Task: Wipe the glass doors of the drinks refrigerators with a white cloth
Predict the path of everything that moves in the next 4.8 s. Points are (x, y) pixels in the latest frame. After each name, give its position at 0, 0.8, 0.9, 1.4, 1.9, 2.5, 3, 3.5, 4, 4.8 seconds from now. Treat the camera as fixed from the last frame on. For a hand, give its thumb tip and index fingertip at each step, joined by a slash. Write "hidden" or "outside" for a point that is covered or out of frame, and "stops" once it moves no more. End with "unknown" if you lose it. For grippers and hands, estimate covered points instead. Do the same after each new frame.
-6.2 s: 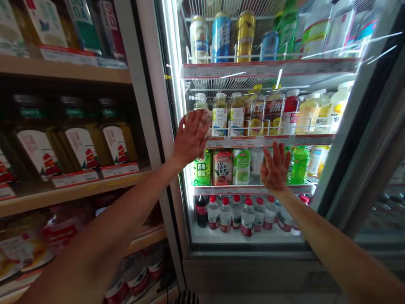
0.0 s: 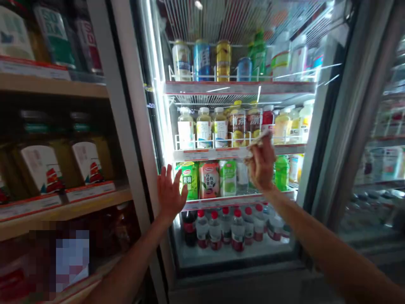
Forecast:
white cloth: (259, 142) (248, 145) (294, 128) (226, 139) (219, 221) (219, 212) (218, 218) (218, 202) (213, 182) (184, 102)
left hand: (188, 183)/(184, 169) (188, 183)/(185, 169) (187, 183)/(185, 169) (231, 157)/(231, 138) (215, 224)/(226, 221) (209, 219)/(219, 214) (207, 223)/(219, 218) (210, 208)/(221, 201) (203, 185)/(213, 177) (196, 127)/(198, 112)
right hand: (254, 159)/(258, 141) (252, 162)/(250, 147) (275, 149)/(281, 131) (241, 156)/(246, 133) (252, 165)/(254, 149) (250, 168)/(251, 151) stops

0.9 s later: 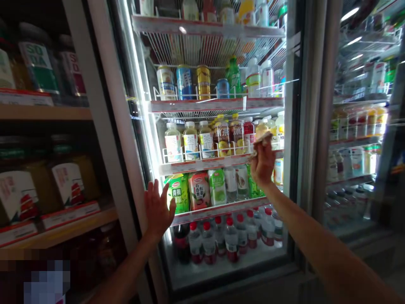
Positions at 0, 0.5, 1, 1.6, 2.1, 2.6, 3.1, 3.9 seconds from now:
white cloth: (262, 139) (204, 154) (208, 233) (207, 223) (206, 230) (205, 213) (198, 194) (164, 123)
left hand: (173, 198)/(168, 184) (211, 169)/(209, 152) (204, 236)/(214, 232) (197, 233)/(207, 225) (195, 236)/(207, 230) (197, 221)/(208, 212) (188, 198)/(197, 189) (177, 144)/(178, 130)
right hand: (251, 158)/(253, 142) (218, 168)/(220, 148) (232, 175)/(231, 159) (231, 177)/(231, 161) stops

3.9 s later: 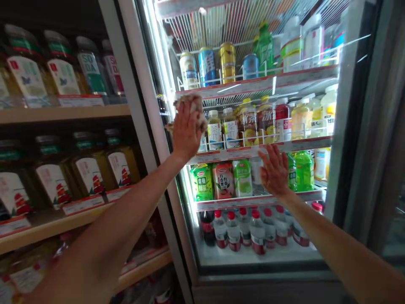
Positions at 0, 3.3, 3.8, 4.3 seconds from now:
white cloth: (189, 111) (223, 114) (287, 81) (335, 98)
left hand: (202, 133)/(202, 118) (204, 158)/(201, 141) unknown

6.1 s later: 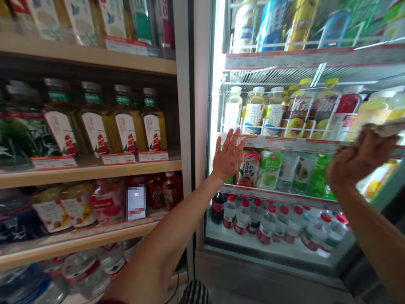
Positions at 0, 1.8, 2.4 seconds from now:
white cloth: (377, 135) (339, 120) outside
left hand: (240, 153)/(245, 138) (232, 154)/(246, 139) outside
right hand: (355, 144)/(348, 127) (341, 145)/(332, 133) outside

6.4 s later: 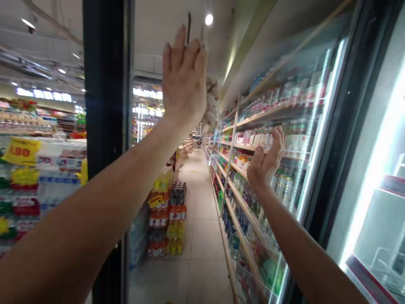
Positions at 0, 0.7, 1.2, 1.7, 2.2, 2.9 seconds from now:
white cloth: (208, 101) (209, 181) (194, 201) (196, 177) (200, 169) (209, 143)
glass refrigerator door: (221, 182) (235, 181) (237, 182) (234, 183) (233, 180) (227, 178)
left hand: (207, 82)/(211, 63) (209, 169)/(216, 150) (195, 191)/(209, 179) (198, 172)/(209, 158) (206, 168)/(216, 152) (204, 161)/(206, 134)
right hand: (261, 149)/(273, 129) (239, 156)/(243, 139) (236, 163)/(236, 148) (237, 165)/(238, 151) (239, 166)/(239, 151) (204, 167)/(203, 146)

